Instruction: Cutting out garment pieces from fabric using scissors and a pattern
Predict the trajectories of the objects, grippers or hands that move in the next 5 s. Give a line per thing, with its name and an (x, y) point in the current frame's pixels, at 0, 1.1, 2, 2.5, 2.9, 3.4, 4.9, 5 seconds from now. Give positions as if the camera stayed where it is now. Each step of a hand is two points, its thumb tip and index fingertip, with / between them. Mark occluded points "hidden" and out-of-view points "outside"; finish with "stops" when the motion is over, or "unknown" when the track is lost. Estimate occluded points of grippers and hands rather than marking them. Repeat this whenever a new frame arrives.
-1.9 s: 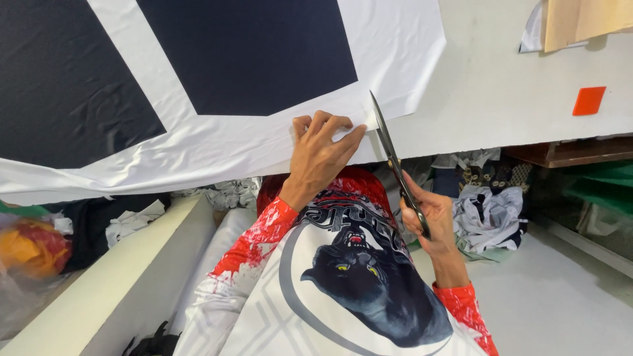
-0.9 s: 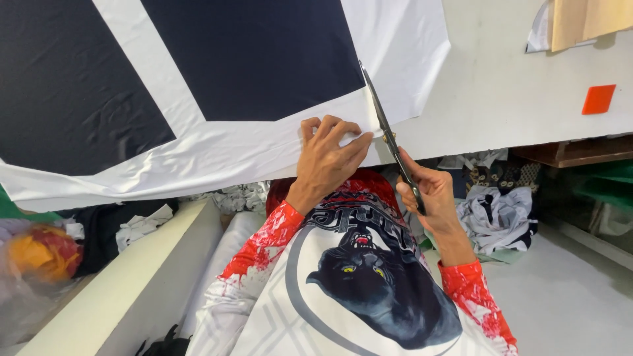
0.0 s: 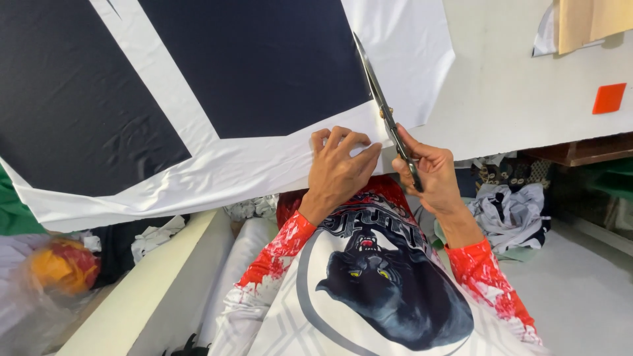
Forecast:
black-handled tailor's scissors: (386, 114) (360, 35) outside outside outside outside outside outside
white fabric with navy panels: (176, 89) (171, 79) (167, 71) (165, 65) (163, 60) (161, 54) (154, 40) (155, 41)
left hand: (375, 151)/(378, 148) (374, 153)/(376, 149) (372, 147)/(372, 152) (372, 148)/(371, 152) (369, 146)/(369, 152) (366, 147)/(367, 156) (379, 155)/(389, 142) (378, 153)/(391, 143)
right hand: (390, 163)/(396, 130) (369, 79)/(371, 49) (346, 28)/outside outside outside outside outside outside

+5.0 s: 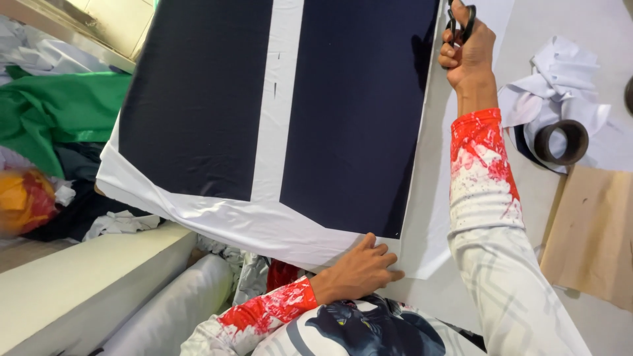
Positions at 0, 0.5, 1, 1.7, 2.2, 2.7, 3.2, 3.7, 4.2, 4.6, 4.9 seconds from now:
black-handled tailor's scissors: (458, 17) outside (478, 5) (413, 157) (503, 186) (443, 255) (292, 289) (213, 294) (178, 279) (183, 251) (183, 233)
white fabric with navy panels: (274, 107) (275, 104) (278, 102) (280, 105) (369, 111) (356, 147) (330, 162) (304, 178) (277, 194) (260, 188) (252, 176)
left hand: (386, 276)/(400, 274) (386, 273)/(390, 280) (414, 288)/(395, 300) (360, 95)/(353, 64) (461, 109)/(459, 72) (177, 249)/(157, 237) unknown
right hand: (454, 3)/(460, 26) outside (469, 21)/(475, 26) (389, 196)/(414, 169) (469, 219)/(509, 199) (420, 294)/(448, 271) (279, 345)/(300, 298) (183, 348)/(217, 306) (143, 330)/(182, 291) (147, 299)/(179, 271) (151, 282)/(178, 253)

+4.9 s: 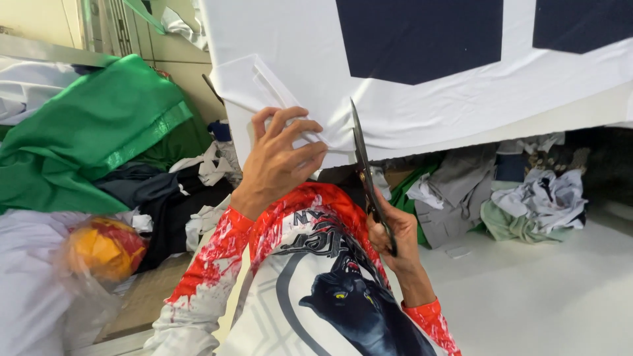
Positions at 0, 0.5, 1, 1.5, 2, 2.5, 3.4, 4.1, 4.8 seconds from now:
black-handled tailor's scissors: (365, 174) (363, 158) (357, 128) (347, 83) (338, 37) outside outside outside outside
white fabric with navy panels: (470, 54) (489, 19) (500, 3) outside outside stops
wide white fabric offcut: hidden hidden (282, 58) (274, 46) (271, 38) (263, 23) outside outside outside
left hand: (325, 150)/(322, 152) (323, 154)/(319, 153) (323, 155)/(316, 153) (324, 153)/(313, 154) (324, 153)/(310, 156) (321, 149)/(304, 158) (317, 143)/(298, 160) (317, 133)/(301, 154) (317, 129)/(301, 151)
right hand: (373, 229)/(372, 195) (369, 209)/(370, 173) (370, 179)/(368, 145) (367, 128)/(355, 100) (357, 89)/(346, 67) (342, 43)/(335, 18) outside outside outside

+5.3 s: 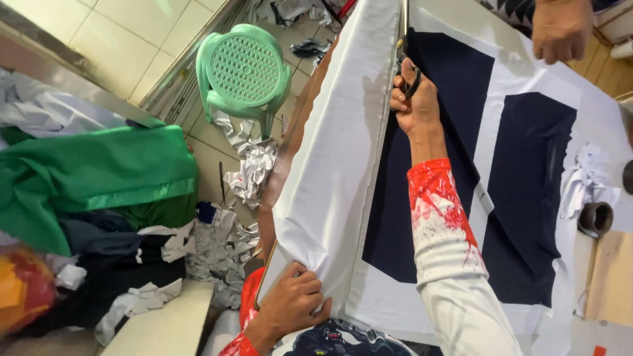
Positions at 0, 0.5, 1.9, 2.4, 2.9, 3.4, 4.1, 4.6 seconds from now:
black-handled tailor's scissors: (403, 45) (348, 162) outside (349, 341) (359, 328) (360, 315) (366, 284) (368, 265)
white fabric with navy panels: (482, 178) (482, 178) (461, 291) (464, 297) (465, 294) (465, 294) (486, 245) (486, 245)
wide white fabric offcut: (341, 148) (255, 204) (255, 184) stops
thin white fabric strip: hidden hidden hidden hidden (357, 281) (358, 271) (360, 265) (358, 255)
left hand: (332, 296)/(312, 306) (258, 289)/(273, 267) (348, 324)/(347, 324) (350, 324)/(345, 323) (348, 323)/(342, 323) (347, 325)/(339, 325) (343, 327)/(341, 324) (340, 328)/(340, 323)
right hand: (404, 57)/(404, 70) (344, 207)/(353, 167) outside outside outside/(362, 345) outside/(363, 330) (364, 331)/(368, 301) (368, 310)/(369, 283)

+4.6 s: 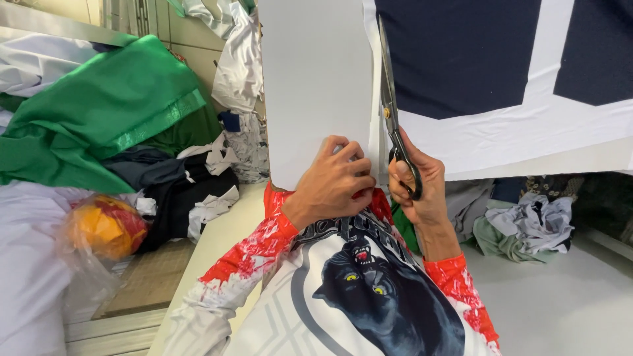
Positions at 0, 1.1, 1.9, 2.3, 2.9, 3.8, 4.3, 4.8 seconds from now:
black-handled tailor's scissors: (390, 113) (387, 51) (382, 11) outside outside outside outside outside
thin white fabric strip: (375, 104) (371, 72) (367, 58) (364, 48) (366, 44) (362, 36) (361, 12) (360, 6)
left hand: (370, 191)/(369, 186) (365, 192)/(357, 190) (359, 196)/(356, 193) (358, 196)/(354, 194) (349, 196)/(342, 196) (341, 200)/(336, 198) stops
right hand: (399, 164)/(395, 134) (405, 99)/(393, 72) (397, 62)/(389, 34) (393, 31)/(385, 5) outside outside outside outside

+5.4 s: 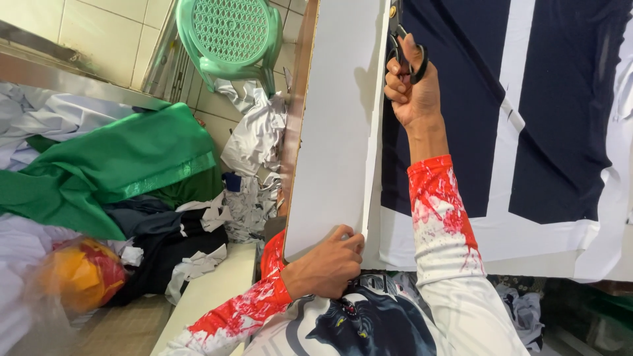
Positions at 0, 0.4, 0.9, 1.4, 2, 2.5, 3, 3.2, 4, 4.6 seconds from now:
black-handled tailor's scissors: (395, 15) (396, 2) outside outside outside outside (436, 178) (520, 247) (513, 319) (504, 294)
white fabric with navy panels: (507, 129) (507, 129) (507, 129) (507, 129) (507, 129) (507, 129) (507, 129) (507, 129) (470, 179) (468, 196)
thin white fabric strip: (374, 133) (372, 127) (369, 122) (366, 114) (366, 110) (353, 138) hidden hidden hidden hidden
left hand: (339, 276)/(336, 278) (338, 276)/(337, 276) (333, 278)/(331, 278) (330, 279)/(327, 280) (332, 282)/(330, 282) (319, 289)/(316, 290) unknown
right hand: (409, 36)/(398, 48) (412, 22)/(392, 26) (409, 15)/(400, 28) (406, 2)/(407, 26) outside outside (432, 234)/(439, 194) (496, 282)/(516, 261) outside/(510, 331) (513, 336)/(508, 304)

